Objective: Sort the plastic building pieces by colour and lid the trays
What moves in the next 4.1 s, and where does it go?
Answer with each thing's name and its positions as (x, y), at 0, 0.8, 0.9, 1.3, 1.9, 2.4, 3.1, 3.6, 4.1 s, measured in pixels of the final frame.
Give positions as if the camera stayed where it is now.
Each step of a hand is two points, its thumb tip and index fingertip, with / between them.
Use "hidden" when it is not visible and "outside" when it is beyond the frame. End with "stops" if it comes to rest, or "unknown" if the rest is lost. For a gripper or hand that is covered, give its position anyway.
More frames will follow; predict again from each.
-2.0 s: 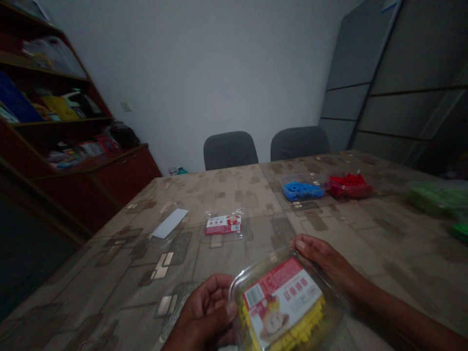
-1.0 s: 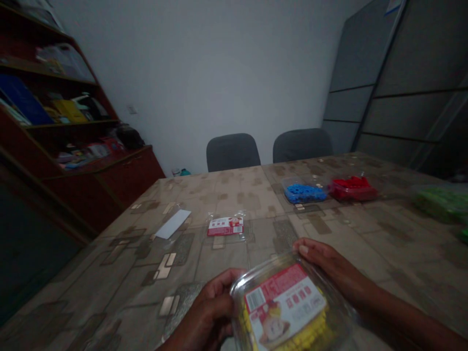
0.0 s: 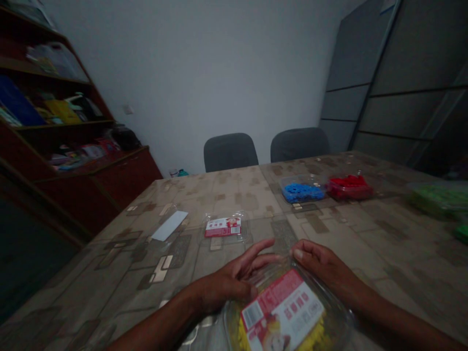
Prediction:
clear lidded tray of yellow pieces: (285, 316) (286, 313) (284, 315) (285, 315) (285, 317) (283, 318) (283, 327) (287, 331) (289, 329)
left hand: (258, 305)/(274, 245) (259, 306)/(280, 247) (259, 304)/(280, 248) (261, 300)/(278, 251) (263, 294)/(273, 259) (224, 308)/(209, 327) (230, 300)/(225, 327) (231, 348)/(222, 333) outside/(225, 336)
right hand: (291, 251)/(297, 263) (291, 250)/(299, 263) (293, 251)/(300, 265) (293, 252)/(297, 265) (301, 263)/(298, 271) (295, 262)/(305, 276) (293, 268)/(303, 280) (293, 269)/(297, 286) (292, 268)/(297, 281)

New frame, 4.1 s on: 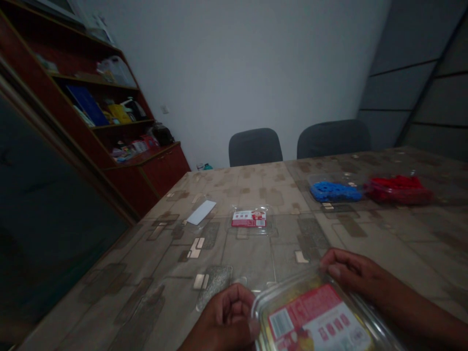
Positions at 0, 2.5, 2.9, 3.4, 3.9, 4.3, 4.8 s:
clear lidded tray of yellow pieces: (319, 322) (323, 327) (316, 281) (320, 294) (316, 295) (312, 294) (322, 292)
right hand: (323, 265)/(328, 279) (316, 255)/(324, 278) (323, 231)/(322, 245) (330, 235)/(325, 248) (324, 310)/(311, 288) (327, 317)/(319, 308) (320, 221)/(308, 225)

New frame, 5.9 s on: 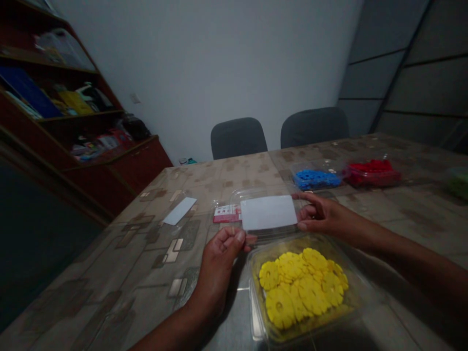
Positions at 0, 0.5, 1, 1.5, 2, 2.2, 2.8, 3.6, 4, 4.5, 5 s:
clear lidded tray of yellow pieces: (303, 283) (302, 282) (303, 283) (302, 284) (304, 286) (304, 286) (305, 288) (306, 289) (307, 296) (305, 298) (307, 302)
left hand: (245, 231)/(246, 239) (245, 233)/(244, 237) (247, 233)/(244, 235) (258, 252)/(246, 236) (259, 250)/(248, 237) (260, 250)/(249, 240) (260, 250)/(254, 246) (259, 252)/(258, 253) (258, 251)/(257, 251) (261, 250)/(259, 243) (261, 248)/(265, 234)
right hand: (297, 228)/(287, 199) (298, 226)/(287, 197) (297, 225)/(287, 196) (300, 226)/(290, 197) (309, 237)/(298, 207) (311, 238)/(305, 219) (312, 238)/(317, 240) (316, 240)/(321, 246) (330, 253)/(322, 247) (329, 256)/(316, 238) (337, 261)/(320, 245)

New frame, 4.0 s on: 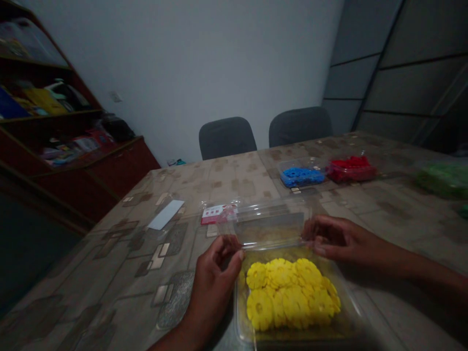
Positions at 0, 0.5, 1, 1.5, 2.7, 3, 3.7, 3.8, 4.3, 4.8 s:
clear lidded tray of yellow pieces: (290, 291) (289, 293) (290, 296) (290, 296) (293, 306) (291, 311) (288, 298) (289, 300) (291, 306) (294, 312)
left hand: (244, 250)/(243, 250) (247, 249)/(245, 242) (247, 247)/(251, 233) (248, 244)/(252, 231) (246, 256)/(251, 268) (247, 258)/(253, 268) (242, 253)/(244, 266) (241, 256)/(244, 267) (237, 268)/(247, 275) (230, 290)/(249, 275)
right hand: (311, 247)/(305, 242) (312, 250)/(299, 234) (318, 254)/(304, 240) (316, 251)/(319, 256) (332, 267)/(328, 278) (344, 291)/(336, 287) (317, 248)/(319, 256) (323, 254)/(320, 264) (323, 258)/(320, 275) (333, 273)/(316, 271)

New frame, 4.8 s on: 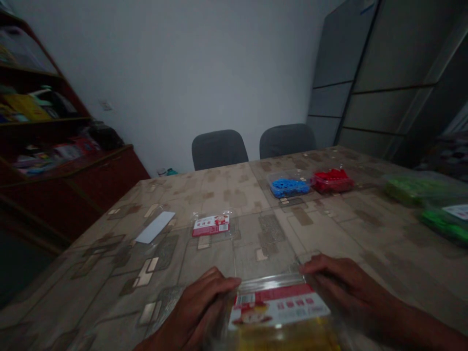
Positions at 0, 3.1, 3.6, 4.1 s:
clear lidded tray of yellow pieces: (282, 320) (287, 334) stops
right hand: (317, 279)/(302, 278) (302, 271)/(316, 297) (299, 277)/(314, 297) (291, 271)/(313, 290)

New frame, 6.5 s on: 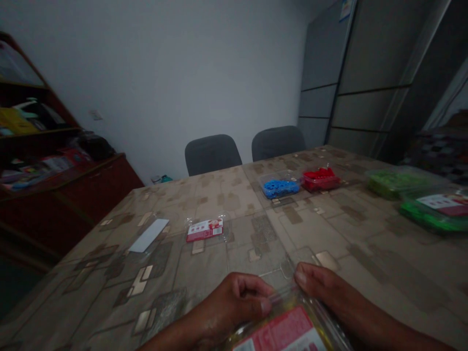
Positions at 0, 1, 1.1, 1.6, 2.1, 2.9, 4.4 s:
clear lidded tray of yellow pieces: (284, 331) (288, 331) (288, 332) (274, 325) (277, 324) (274, 318) (276, 316)
left hand: (276, 307)/(276, 306) (289, 323)/(291, 295) (285, 325)/(283, 304) (225, 316)/(218, 331) unknown
right hand: (299, 270)/(307, 294) (307, 278)/(310, 301) (303, 279)/(311, 303) (286, 264)/(298, 283) (290, 264)/(298, 283) (278, 256)/(296, 276) (276, 252)/(283, 272)

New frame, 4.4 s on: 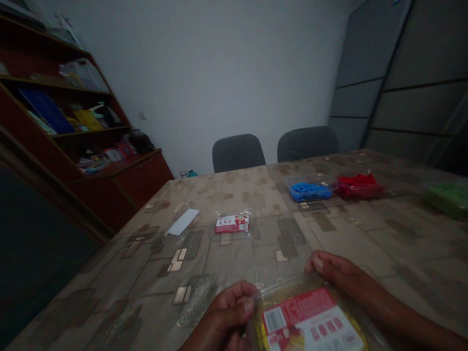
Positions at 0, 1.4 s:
right hand: (310, 256)/(315, 278) (321, 256)/(327, 288)

